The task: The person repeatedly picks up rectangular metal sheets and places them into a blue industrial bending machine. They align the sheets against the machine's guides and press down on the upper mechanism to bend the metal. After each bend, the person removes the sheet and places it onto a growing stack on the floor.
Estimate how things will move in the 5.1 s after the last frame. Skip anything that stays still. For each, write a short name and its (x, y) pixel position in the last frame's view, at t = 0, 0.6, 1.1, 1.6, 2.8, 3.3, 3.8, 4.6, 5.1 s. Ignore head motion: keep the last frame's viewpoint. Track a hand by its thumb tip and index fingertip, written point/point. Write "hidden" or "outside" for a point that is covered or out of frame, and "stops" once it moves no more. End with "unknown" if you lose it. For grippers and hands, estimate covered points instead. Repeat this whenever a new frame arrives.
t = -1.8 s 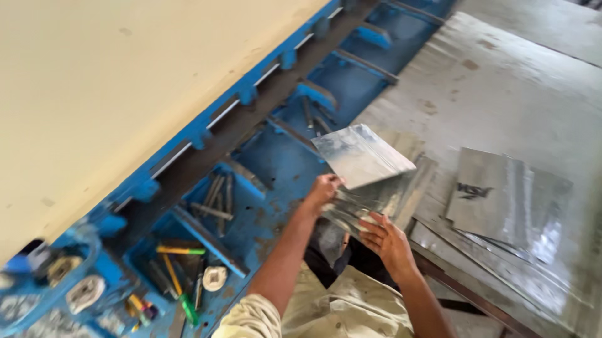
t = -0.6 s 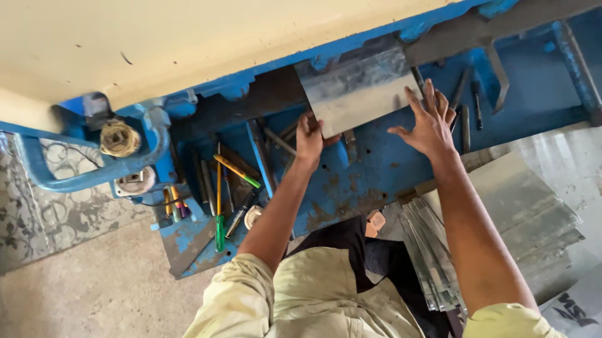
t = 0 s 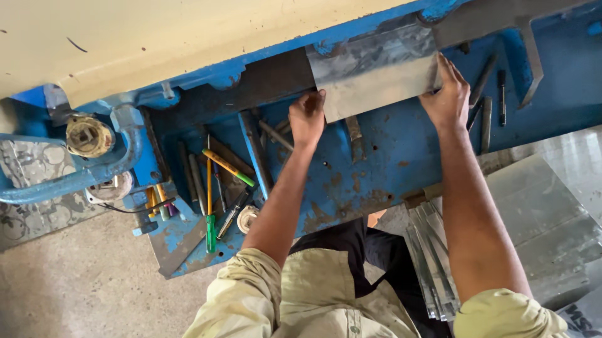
rectangular metal sheet: (373, 73) (373, 70) (372, 66) (362, 69) (367, 65) (371, 68) (369, 68) stops

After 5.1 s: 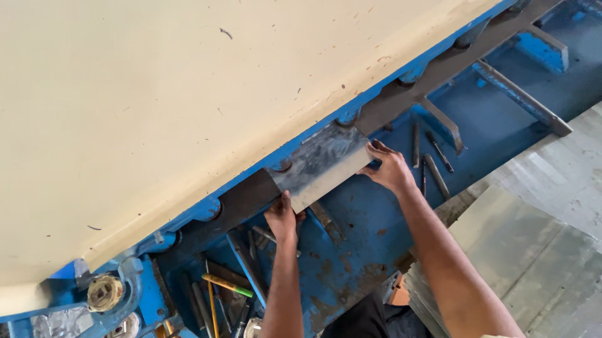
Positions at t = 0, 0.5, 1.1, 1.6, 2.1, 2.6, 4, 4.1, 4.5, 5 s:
rectangular metal sheet: (321, 167) (322, 173) (453, 252) outside stops
rectangular metal sheet: (496, 239) (496, 239) (496, 239) (487, 236) (469, 235) (346, 240) (311, 186) (311, 184) (309, 169) (310, 164)
left hand: (286, 193)/(294, 202) (293, 205)/(301, 204) (382, 241)/(388, 249) (437, 230)/(425, 225) (412, 239)/(411, 240) (338, 278)/(338, 277) (298, 226)/(291, 214) (299, 226)/(291, 212) (302, 212)/(293, 200) (305, 201)/(295, 191)
right hand: (359, 173)/(368, 143) (366, 184)/(369, 162) (560, 321)/(537, 303) outside outside (364, 283)/(366, 279) (368, 195)/(367, 174) (365, 175)/(368, 164) (364, 182)/(342, 153) (362, 160)/(359, 141)

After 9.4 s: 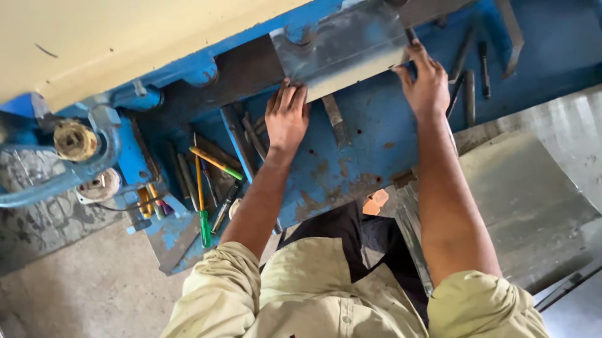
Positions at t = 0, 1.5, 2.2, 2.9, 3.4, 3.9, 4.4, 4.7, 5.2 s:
rectangular metal sheet: (342, 51) outside (581, 274) stops
rectangular metal sheet: (508, 183) (528, 207) (498, 190) (348, 165) (308, 83) (330, 39) (334, 30) stops
left hand: (305, 101)/(304, 87) (448, 185)/(443, 158) (432, 163)/(421, 151) (358, 198)/(359, 204) (265, 108)/(281, 107) (292, 79)/(298, 76) (288, 66)/(295, 67) (290, 63)/(297, 70) (289, 64)/(296, 64)
right hand: (395, 68)/(410, 48) outside (451, 280)/(436, 262) (384, 206)/(394, 190) (370, 103)/(380, 79) (398, 62)/(401, 37) (393, 56)/(402, 26) stops

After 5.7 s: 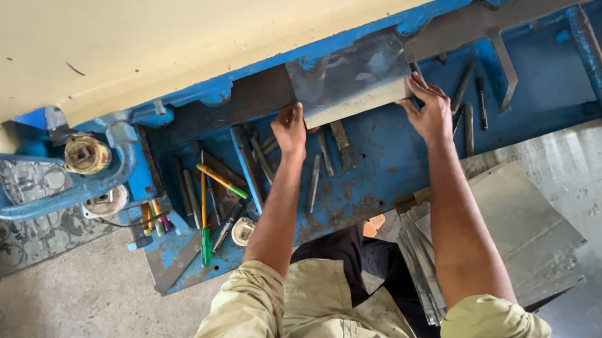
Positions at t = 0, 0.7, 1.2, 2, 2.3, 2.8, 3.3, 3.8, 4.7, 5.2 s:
rectangular metal sheet: (350, 81) (344, 79) (344, 79) (346, 77) (346, 79) (345, 81) (348, 79) (333, 79) (533, 260) (583, 292)
rectangular metal sheet: (501, 208) (501, 208) (501, 208) (501, 208) (501, 208) (501, 208) (501, 208) (501, 208) (501, 208) (508, 230)
left hand: (298, 104)/(305, 105) (296, 104)/(301, 104) (297, 104)/(300, 103) (297, 103)/(301, 102) (297, 104)/(301, 103) (296, 104)/(303, 110) (294, 105)/(299, 118) (303, 117)/(302, 111) (448, 250)/(460, 216) (445, 248)/(458, 232)
right hand: (398, 102)/(408, 75) (396, 98)/(408, 71) (397, 98)/(408, 71) (399, 97)/(410, 71) (397, 98)/(411, 75) (399, 97)/(411, 74) (394, 100)/(407, 78) (395, 104)/(408, 82) outside outside

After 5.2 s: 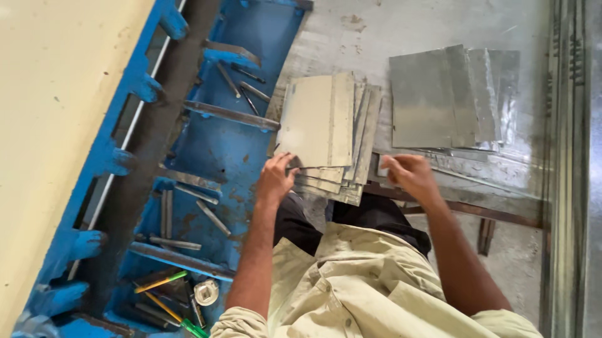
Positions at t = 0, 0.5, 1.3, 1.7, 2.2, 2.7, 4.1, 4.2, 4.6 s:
rectangular metal sheet: (314, 121) (319, 131) (198, 178) (152, 159) (151, 140) stops
left hand: (298, 169)/(292, 154) (284, 172)/(276, 159) (166, 216)/(175, 212) (140, 191)/(155, 199) (147, 182)/(150, 182) stops
right hand: (387, 160)/(384, 168) (354, 151)/(350, 145) (213, 119)/(214, 118) (203, 150)/(171, 139) (178, 119)/(161, 102) stops

